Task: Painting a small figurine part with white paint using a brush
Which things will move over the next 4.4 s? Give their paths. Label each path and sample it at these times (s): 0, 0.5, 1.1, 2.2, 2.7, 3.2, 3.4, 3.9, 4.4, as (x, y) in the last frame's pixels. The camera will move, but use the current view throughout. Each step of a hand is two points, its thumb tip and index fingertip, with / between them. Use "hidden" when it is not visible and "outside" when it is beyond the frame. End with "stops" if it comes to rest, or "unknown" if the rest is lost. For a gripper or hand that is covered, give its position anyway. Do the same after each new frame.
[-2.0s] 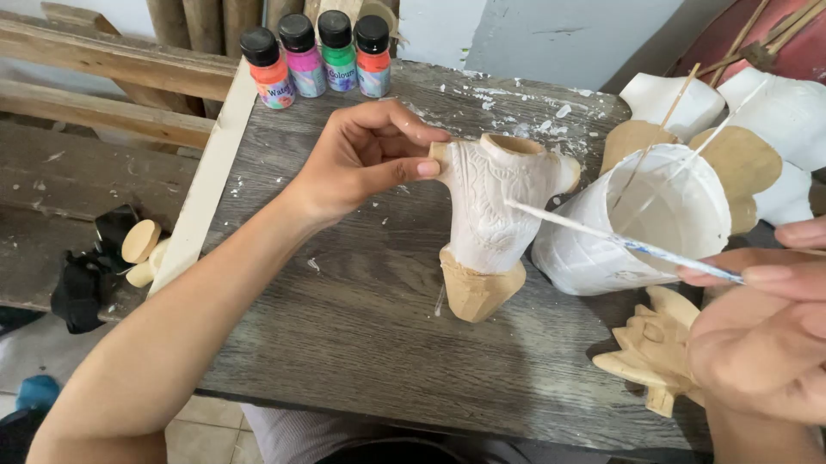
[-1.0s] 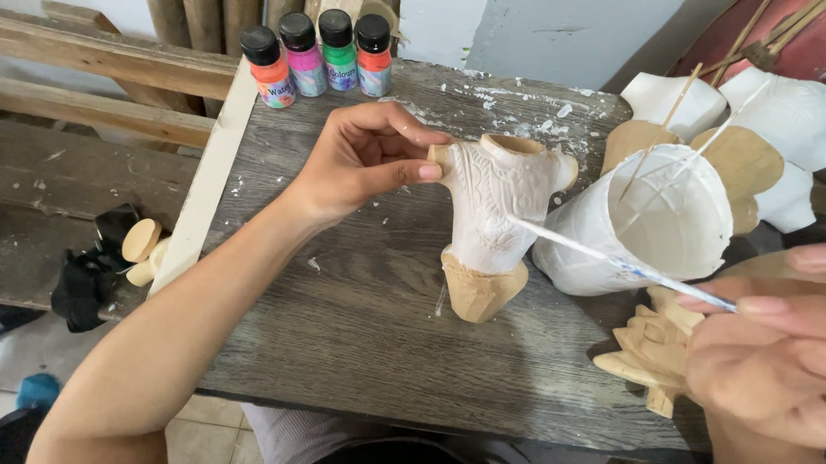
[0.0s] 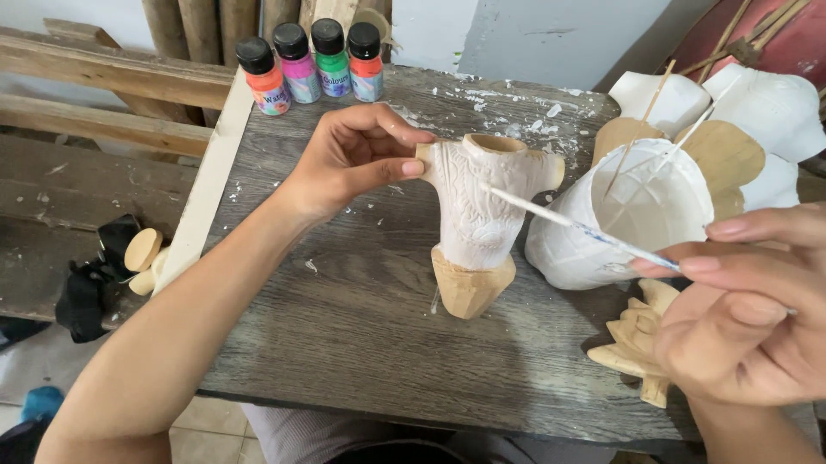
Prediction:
thin white and blue paintbrush: (585, 231) (605, 264) (620, 261) (663, 188) (648, 229) (646, 222) (650, 211) (657, 195) (617, 261)
right hand: (764, 294)/(707, 266) (781, 269)/(704, 269) outside/(746, 281) (825, 222)/(779, 202) outside/(786, 242) outside/(783, 238) outside/(787, 228) outside/(792, 214) (712, 294)/(806, 318)

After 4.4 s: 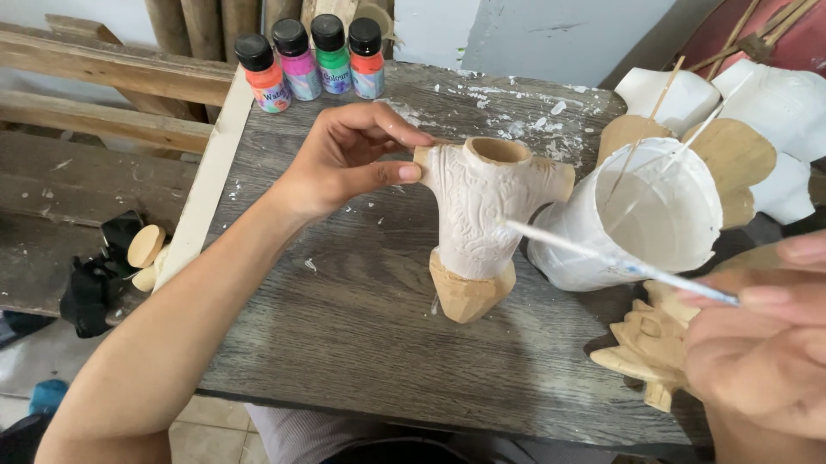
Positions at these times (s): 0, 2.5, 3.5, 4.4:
thin white and blue paintbrush: (623, 263) (608, 220) (570, 240) (568, 241)
left hand: (417, 174)/(421, 146) (437, 198)/(430, 159) (442, 208)/(433, 166) (442, 215)/(436, 170)
right hand: (722, 298)/(821, 326) (793, 300)/(728, 272) (698, 334)/(665, 328) (670, 327)/(656, 326)

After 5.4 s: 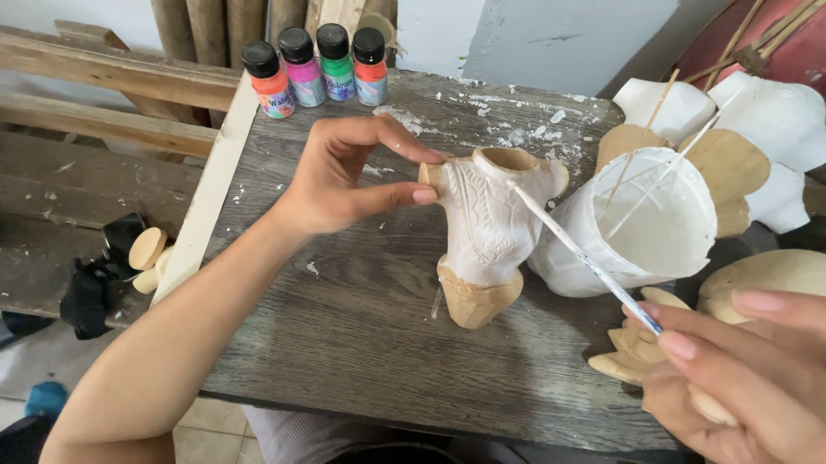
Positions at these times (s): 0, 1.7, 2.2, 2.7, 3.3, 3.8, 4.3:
carved wooden torso with white paint: (490, 229) (473, 223) (468, 222) stops
thin white and blue paintbrush: (587, 260) (613, 228) (607, 268) (607, 260) (610, 262) (650, 234) (692, 217)
left hand: (431, 199)/(430, 161) (413, 170)/(424, 141) (407, 167)/(420, 140) stops
right hand: (689, 344)/(674, 343) (794, 291)/(738, 269) (724, 286)/(682, 274) (765, 303)/(704, 281) (798, 309)/(723, 285) outside/(753, 291) (806, 186)/(743, 203)

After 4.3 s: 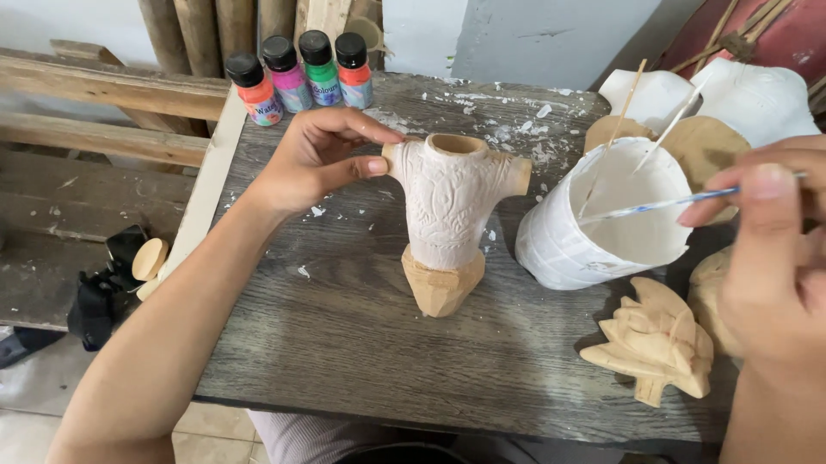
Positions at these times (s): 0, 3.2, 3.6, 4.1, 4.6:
thin white and blue paintbrush: (669, 202) (587, 256) (566, 255) (587, 258) (534, 285)
right hand: (775, 165)/(719, 186) (721, 284)/(685, 276) (674, 288)/(649, 282) (709, 296)/(670, 286) (612, 334)/(600, 308)

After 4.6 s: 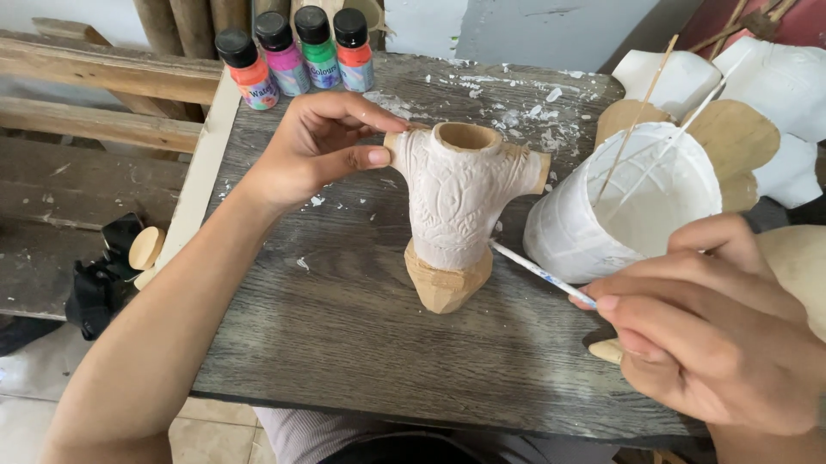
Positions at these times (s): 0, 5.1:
thin white and blue paintbrush: (550, 278) (629, 261)
right hand: (635, 332)/(622, 304) (763, 304)/(756, 300)

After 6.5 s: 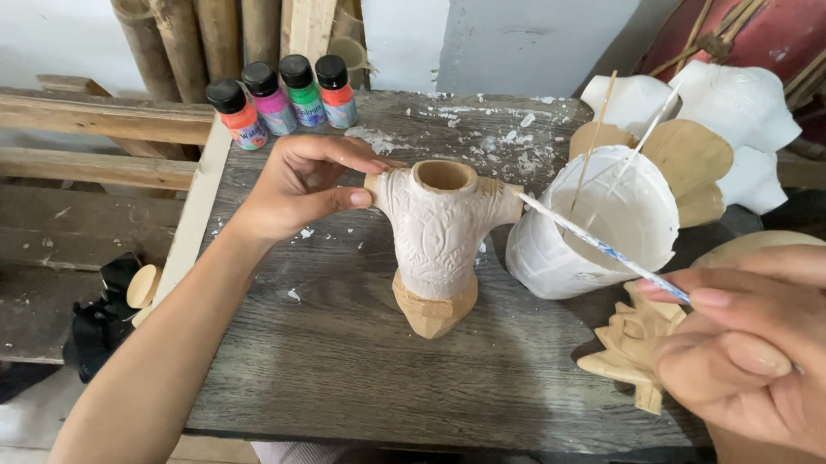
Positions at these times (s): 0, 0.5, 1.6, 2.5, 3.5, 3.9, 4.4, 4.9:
thin white and blue paintbrush: (607, 249) (604, 267) (603, 240) (594, 269) (607, 263) (611, 279) (617, 250) (612, 277)
right hand: (762, 304)/(713, 287) (752, 313)/(711, 299) (738, 302)/(703, 277) (726, 332)/(690, 320) (772, 334)/(723, 307) (767, 336)/(727, 311) (771, 330)/(722, 302) (752, 348)/(708, 325)

